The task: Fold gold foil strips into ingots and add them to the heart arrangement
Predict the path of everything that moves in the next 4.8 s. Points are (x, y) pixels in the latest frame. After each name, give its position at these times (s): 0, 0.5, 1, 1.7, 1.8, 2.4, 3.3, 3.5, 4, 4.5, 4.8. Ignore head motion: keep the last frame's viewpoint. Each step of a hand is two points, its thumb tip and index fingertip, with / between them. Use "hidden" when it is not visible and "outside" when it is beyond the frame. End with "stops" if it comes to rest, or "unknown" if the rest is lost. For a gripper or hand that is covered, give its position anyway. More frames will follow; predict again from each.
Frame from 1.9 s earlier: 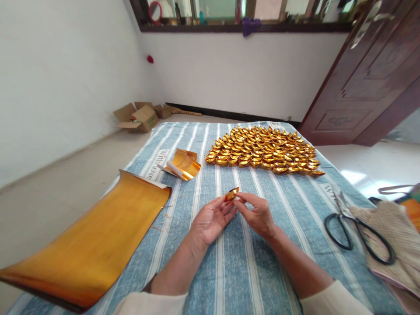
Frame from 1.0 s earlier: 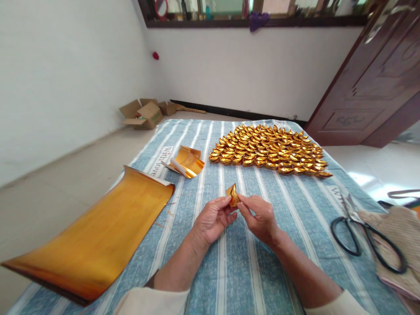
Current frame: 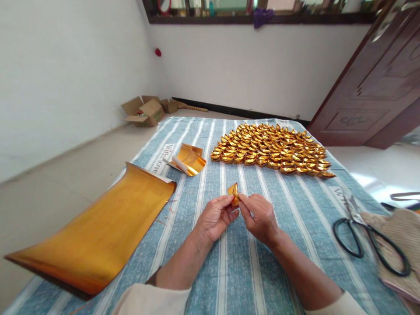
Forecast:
folded gold foil ingot: (234, 194) (235, 195) (234, 194) (233, 194) (234, 194) (232, 196) (238, 204) (238, 202) stops
left hand: (234, 198)/(235, 197) (234, 198)/(235, 197) (234, 197)/(235, 197) (233, 197)/(234, 197) (233, 197)/(234, 197) (230, 194)/(234, 193) (237, 199)/(243, 196) (236, 197)/(242, 193) (235, 196)/(241, 191) stops
right hand: (241, 204)/(234, 196) (242, 204)/(234, 201) (242, 202)/(236, 205) (241, 202)/(236, 201) (241, 202)/(236, 202) (240, 204)/(235, 206) (243, 196)/(240, 194) (243, 194)/(241, 192) stops

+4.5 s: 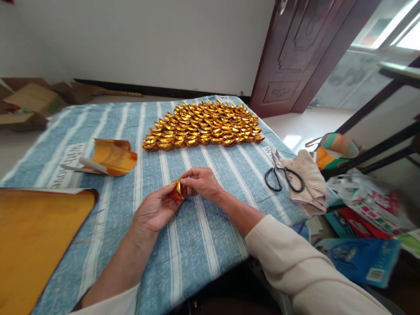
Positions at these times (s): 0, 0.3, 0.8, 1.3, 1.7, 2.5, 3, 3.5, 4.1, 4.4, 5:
folded gold foil ingot: (178, 190) (178, 190) (179, 190) (178, 192) (177, 195) stops
left hand: (176, 187)/(181, 177) (176, 186)/(180, 177) (176, 186)/(181, 180) (176, 187)/(179, 181) (177, 188)/(180, 184) (176, 190)/(177, 187) stops
right hand: (178, 181)/(181, 182) (179, 181)/(181, 181) (179, 181)/(181, 182) (179, 181)/(180, 184) (178, 183)/(180, 186) (175, 188)/(178, 187) (174, 190)/(177, 188) (173, 192)/(176, 188) (173, 195)/(177, 188) (172, 199)/(176, 189) (171, 199)/(174, 185)

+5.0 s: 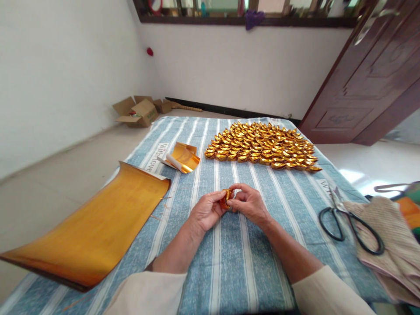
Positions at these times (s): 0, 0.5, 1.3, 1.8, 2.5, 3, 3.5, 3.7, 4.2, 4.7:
folded gold foil ingot: (227, 199) (221, 191) (225, 187) (225, 188) (254, 179) (258, 164) (263, 161) (263, 161) (263, 164) (263, 164)
left hand: (227, 193)/(231, 192) (219, 187)/(224, 183) (221, 191)/(223, 188) (224, 192)/(225, 190) (226, 192)/(226, 191) (226, 192)/(227, 193) (226, 192)/(228, 193) (226, 193)/(228, 193) (225, 192)/(228, 194) (224, 195)/(228, 197)
right hand: (227, 202)/(229, 190) (227, 202)/(226, 197) (234, 196)/(232, 198) (234, 196)/(233, 198) (261, 184)/(261, 190) (267, 167)/(265, 174) (272, 164)/(271, 168) (272, 163)/(271, 168) (274, 161)/(272, 164) (239, 182)/(239, 186)

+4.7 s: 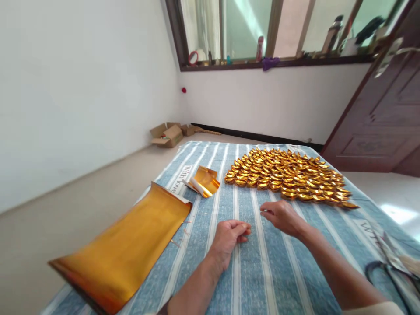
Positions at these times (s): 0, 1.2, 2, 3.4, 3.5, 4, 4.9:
small gold foil sheet: (205, 182) (205, 185) (250, 227) (252, 228) (252, 229) (249, 222) (247, 222)
left hand: (247, 225)/(250, 227) (194, 191)/(190, 184) (235, 232)/(231, 220) (232, 239)/(240, 230) (234, 242)/(241, 235) (234, 235)/(233, 241) (262, 253)/(259, 235)
right hand: (262, 211)/(262, 216) (253, 214)/(249, 216) (262, 220)/(259, 215) (273, 227)/(267, 227) (274, 231)/(268, 231) (268, 231)/(265, 231) (263, 222)/(264, 224)

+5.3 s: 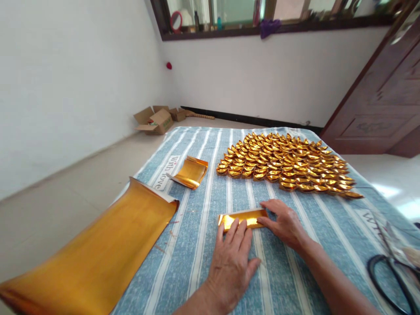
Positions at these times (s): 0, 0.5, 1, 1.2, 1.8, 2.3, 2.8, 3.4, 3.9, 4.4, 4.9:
small gold foil sheet: (242, 220) (241, 219) (241, 219) (241, 219) (240, 216) (241, 213) (243, 212) stops
left hand: (261, 259)/(254, 232) (261, 258)/(253, 228) (261, 256)/(253, 227) (259, 255)/(253, 227) (257, 250)/(252, 225) (258, 245)/(252, 221) (256, 245)/(252, 221) (246, 238)/(245, 226) (236, 235)/(237, 226) (231, 236)/(233, 226) (227, 239)/(228, 228)

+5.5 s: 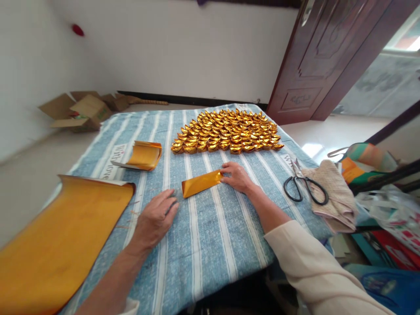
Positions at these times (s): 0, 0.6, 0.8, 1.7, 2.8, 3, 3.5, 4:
left hand: (177, 204)/(180, 199) (192, 203)/(197, 197) (192, 203)/(197, 197) (194, 209)/(192, 200) (184, 196)/(186, 196) (184, 195)/(186, 194) (181, 194)/(183, 193) (200, 214)/(199, 198)
right hand: (221, 179)/(218, 174) (223, 181)/(220, 176) (225, 179)/(222, 175) (195, 201)/(197, 204) (201, 193)/(199, 198) stops

